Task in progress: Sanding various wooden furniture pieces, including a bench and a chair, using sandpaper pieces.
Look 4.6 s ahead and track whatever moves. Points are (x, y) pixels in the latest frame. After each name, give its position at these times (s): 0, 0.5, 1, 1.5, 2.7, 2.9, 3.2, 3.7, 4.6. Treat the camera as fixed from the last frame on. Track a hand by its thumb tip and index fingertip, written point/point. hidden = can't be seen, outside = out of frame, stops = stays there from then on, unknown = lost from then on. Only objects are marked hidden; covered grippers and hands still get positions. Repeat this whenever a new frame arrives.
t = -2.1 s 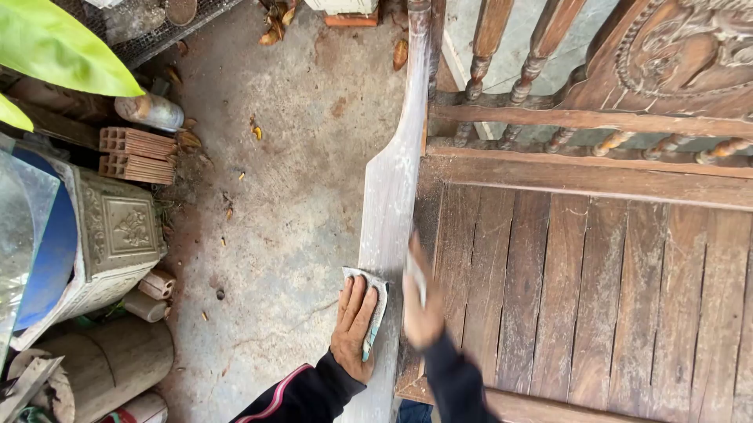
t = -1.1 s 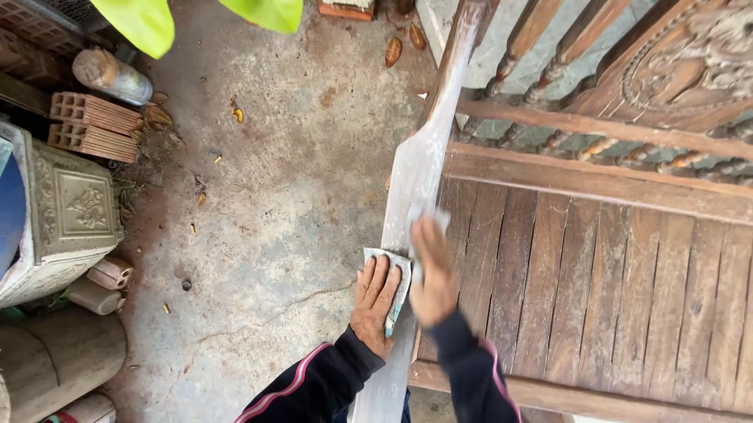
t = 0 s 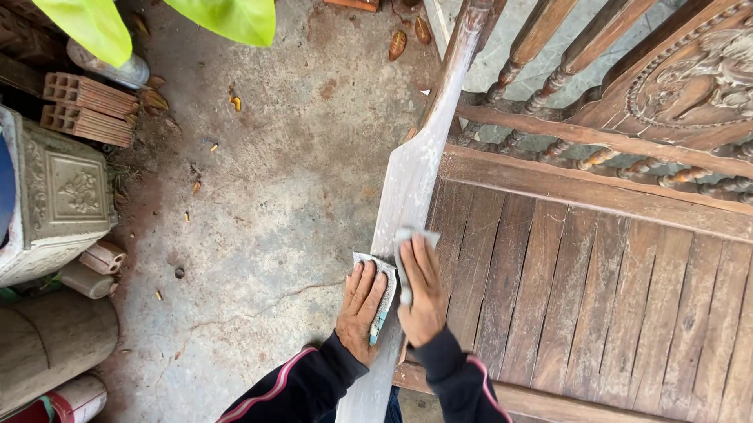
gray sandpaper with teal backing: (376, 290) (373, 286) (346, 410) (351, 412) (365, 412) (367, 409) (367, 406) (368, 412) (353, 405)
white folded sandpaper: (413, 255) (407, 269) (417, 248) (386, 388) (413, 388) outside (411, 422) outside (384, 385)
left hand: (378, 325)/(382, 275) (370, 320)/(380, 272) outside/(348, 389) outside/(350, 396) outside/(365, 394) outside/(367, 394) outside/(367, 392) outside/(369, 395) outside/(354, 392)
right hand: (410, 277)/(405, 245) (405, 296)/(400, 260) (411, 272)/(409, 237) (382, 392)/(391, 364) (410, 394)/(419, 367) outside/(414, 402) (404, 416)/(409, 391) outside/(407, 414) (379, 396)/(390, 369)

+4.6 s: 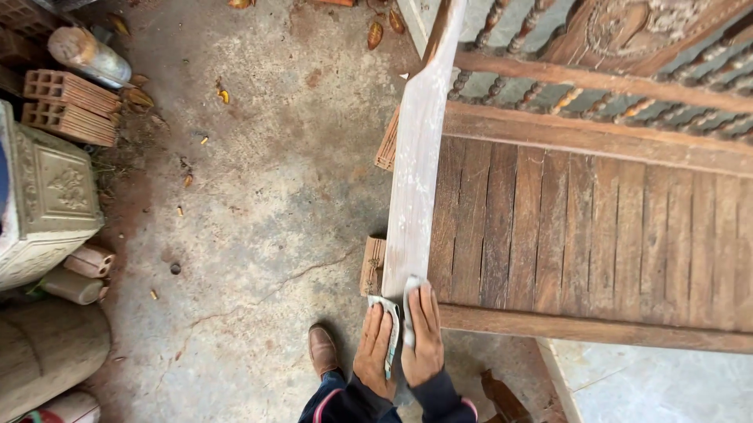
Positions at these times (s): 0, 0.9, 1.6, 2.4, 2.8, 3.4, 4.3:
gray sandpaper with teal backing: (386, 329) (380, 327) (385, 320) (384, 314) (391, 322) (378, 344) (387, 311)
white folded sandpaper: (414, 304) (426, 100) (405, 178) (409, 214) (426, 206) (459, 131) (449, 137)
left hand: (392, 354)/(386, 315) (385, 346)/(381, 317) (395, 344)/(384, 311) (397, 340)/(385, 302) (389, 337)/(388, 315) (390, 334)/(386, 325) (389, 321)/(387, 301)
right hand: (410, 317)/(418, 287) (422, 137)/(418, 92) (403, 204)/(397, 161) (406, 232)/(401, 200) (415, 228)/(418, 194) (450, 135)/(459, 103) (433, 177)/(430, 168)

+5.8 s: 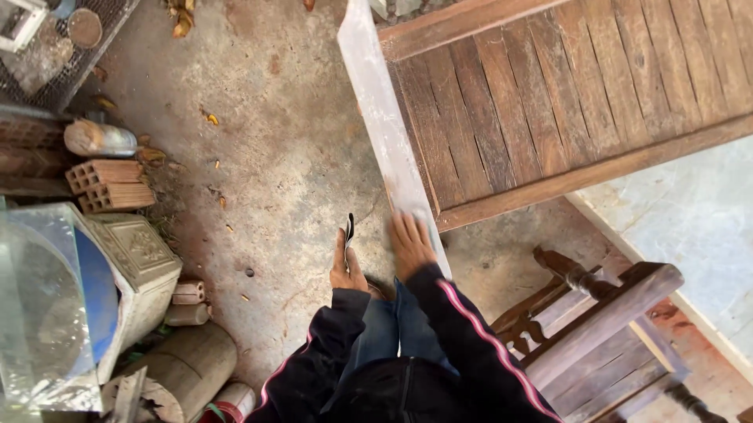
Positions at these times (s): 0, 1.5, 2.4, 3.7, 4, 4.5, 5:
gray sandpaper with teal backing: (348, 240) (437, 108) (434, 96) (411, 84) (412, 190) (396, 113) (384, 70)
white folded sandpaper: hidden (437, 222) (434, 206) (417, 152) (445, 283) stops
left hand: (348, 247)/(335, 228) (410, 123)/(450, 114) (412, 88)/(445, 107) (382, 78)/(414, 96) (379, 208)/(420, 198) (382, 141)/(411, 115) (368, 101)/(399, 68)
right hand: (399, 249)/(393, 218) (412, 232)/(454, 214) (410, 181)/(446, 214) (387, 162)/(432, 143) (426, 271)/(453, 274) stops

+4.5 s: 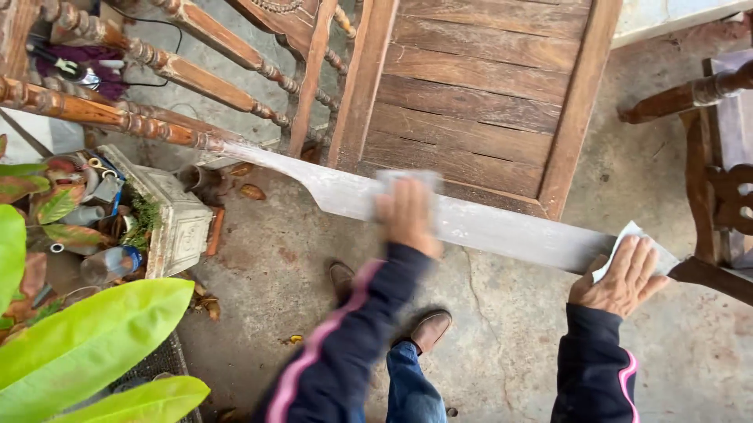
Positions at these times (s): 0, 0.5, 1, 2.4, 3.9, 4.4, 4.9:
gray sandpaper with teal backing: (408, 195) (364, 189) (339, 207) (355, 131) (363, 171) (365, 179) (367, 179)
white folded sandpaper: (633, 250) (634, 253) (629, 251) (409, 187) (522, 210) (591, 213) (603, 229)
left hand: (426, 222)/(419, 183) (382, 217)/(371, 176) (370, 229)/(358, 199) (364, 160)/(367, 125) (378, 199)/(371, 157) (380, 203)/(372, 164) (380, 210)/(373, 166)
right hand: (600, 256)/(629, 240) (596, 261)/(629, 240) (597, 259)/(631, 239) (386, 213)/(414, 171) (486, 221)/(542, 199) (550, 229)/(607, 203) (571, 232)/(602, 226)

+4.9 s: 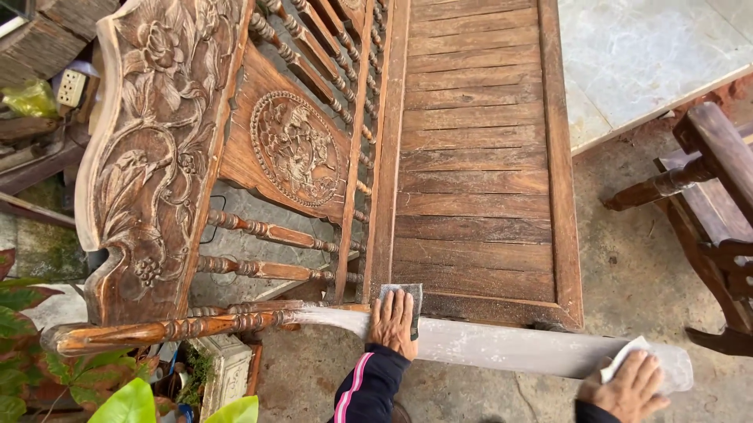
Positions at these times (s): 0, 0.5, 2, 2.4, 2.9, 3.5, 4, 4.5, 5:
gray sandpaper with teal backing: (401, 307) (383, 310) (316, 265) (312, 266) (313, 263) (308, 263) (311, 258) (313, 248) (376, 254)
white folded sandpaper: (631, 361) (560, 385) (400, 311) (359, 297) (353, 308) (370, 316) (387, 322) (389, 313) (422, 318)
left hand: (413, 336)/(406, 295) (389, 328)/(388, 296) (314, 287)/(322, 260) (310, 282)/(320, 259) (312, 278)/(320, 255) (309, 287)/(318, 257) (313, 276)/(324, 252) (316, 266)/(327, 242) (388, 274)/(384, 252)
right hand: (600, 362)/(628, 357) (540, 386)/(543, 366) (413, 338)/(386, 299) (362, 320)/(351, 285) (357, 338)/(339, 302) (384, 334)/(356, 312) (391, 344)/(371, 312) (394, 334)/(385, 297) (411, 336)/(419, 304)

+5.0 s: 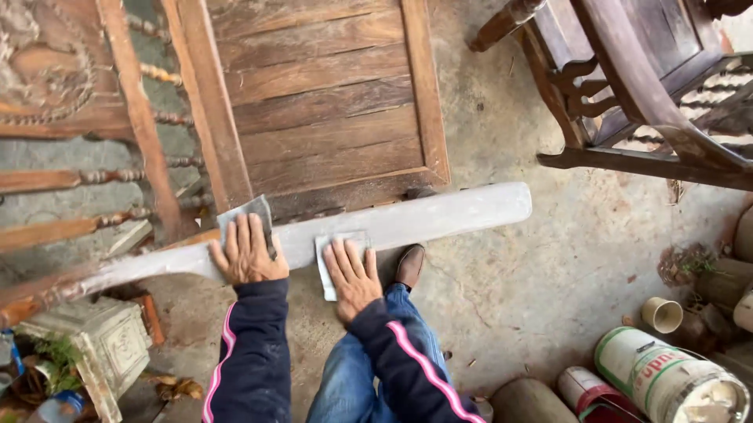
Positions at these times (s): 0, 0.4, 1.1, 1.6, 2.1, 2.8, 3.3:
gray sandpaper with teal backing: (246, 224) (241, 220) (272, 197) (272, 189) (268, 181) stops
white folded sandpaper: (341, 261) (416, 223) (339, 216) (382, 209) (456, 187) (519, 160) (506, 146)
left hand: (276, 238)/(255, 217) (268, 232)/(247, 211) (282, 217)/(277, 190) (282, 211)/(276, 181) (278, 205)/(275, 176) stops
right hand: (340, 285)/(329, 249) (398, 241)/(425, 208) (343, 239)/(343, 195) (384, 222)/(389, 183) (430, 187)/(463, 174) (488, 161)/(519, 151) (476, 159)/(508, 129)

